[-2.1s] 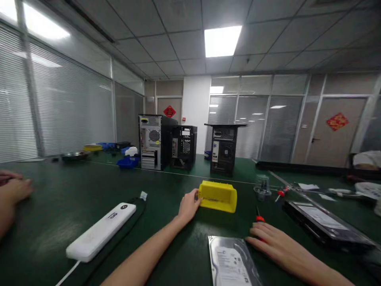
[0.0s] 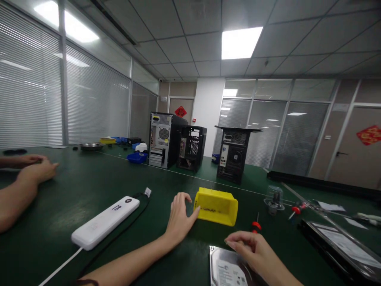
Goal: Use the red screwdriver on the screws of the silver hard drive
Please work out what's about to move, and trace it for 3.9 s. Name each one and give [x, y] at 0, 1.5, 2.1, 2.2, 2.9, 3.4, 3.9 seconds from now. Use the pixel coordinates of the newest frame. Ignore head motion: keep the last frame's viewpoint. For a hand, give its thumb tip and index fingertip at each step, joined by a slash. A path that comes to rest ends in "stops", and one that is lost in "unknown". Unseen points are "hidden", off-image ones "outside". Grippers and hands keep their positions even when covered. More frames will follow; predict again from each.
small screw: [226, 241] [213, 242] [216, 245] stops
left hand: [197, 207]/[193, 203] [213, 240]/[214, 241] [216, 244]/[217, 255] [216, 245]/[217, 255] [214, 247]/[219, 255] [213, 247]/[217, 254] [214, 249]/[217, 252]
right hand: [228, 241]/[224, 244] [224, 237]/[216, 232] [219, 243]/[211, 244] [219, 242]/[211, 244] [221, 241]/[215, 240] [222, 244]/[214, 244] [222, 246]/[213, 245]

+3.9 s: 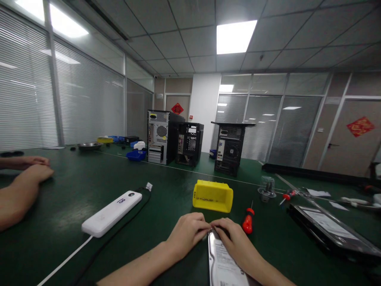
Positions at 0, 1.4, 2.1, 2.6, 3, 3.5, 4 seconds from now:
red and black screwdriver: [248, 219] [247, 220] [236, 199] [225, 177] [224, 181] stops
right hand: [216, 228]/[208, 228] [264, 216]/[242, 206] unknown

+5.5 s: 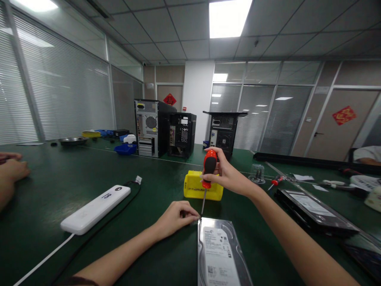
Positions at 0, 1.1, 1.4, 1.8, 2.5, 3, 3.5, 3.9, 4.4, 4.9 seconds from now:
right hand: [205, 178]/[206, 153] [204, 177]/[206, 151] [204, 177]/[205, 152] [203, 178]/[205, 152] [203, 178]/[204, 151] [201, 177]/[202, 151] [199, 179]/[200, 149] [199, 178]/[201, 147] stops

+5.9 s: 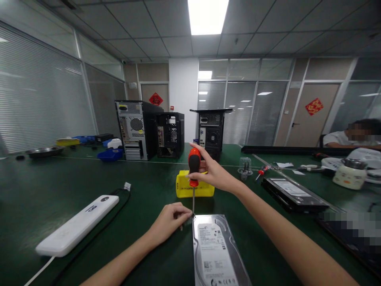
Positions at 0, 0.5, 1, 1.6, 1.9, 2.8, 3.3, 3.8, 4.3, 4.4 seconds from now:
right hand: [190, 178]/[190, 145] [191, 177]/[191, 145] [190, 178]/[191, 144] [190, 178]/[191, 145] [191, 177]/[191, 144] [190, 177]/[195, 153] [193, 163]/[193, 152] [195, 157]/[190, 150] [185, 164]/[188, 155] [185, 164]/[188, 157]

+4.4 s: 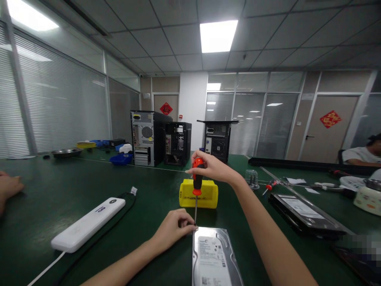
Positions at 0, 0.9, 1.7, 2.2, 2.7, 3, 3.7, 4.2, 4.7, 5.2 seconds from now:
left hand: [198, 227]/[195, 227] [193, 247]/[195, 227] stops
right hand: [189, 173]/[193, 166] [195, 173]/[199, 172] [194, 170]/[197, 175] [196, 168]/[191, 170] [197, 165]/[193, 170] [195, 169]/[192, 169] [195, 168]/[190, 167] [194, 170]/[196, 173] [195, 169]/[194, 169] [197, 168]/[192, 166]

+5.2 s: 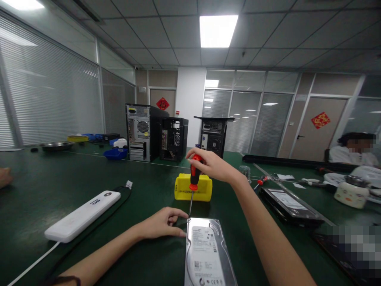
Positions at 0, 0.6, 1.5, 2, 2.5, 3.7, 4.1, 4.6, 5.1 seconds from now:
left hand: [187, 235]/[189, 218] [185, 212]/[189, 216] [189, 214]/[189, 214] [192, 217]/[190, 219] [191, 217]/[188, 219] [186, 209]/[189, 210] [187, 211]/[188, 210] [187, 212]/[189, 210] [193, 218]/[195, 212]

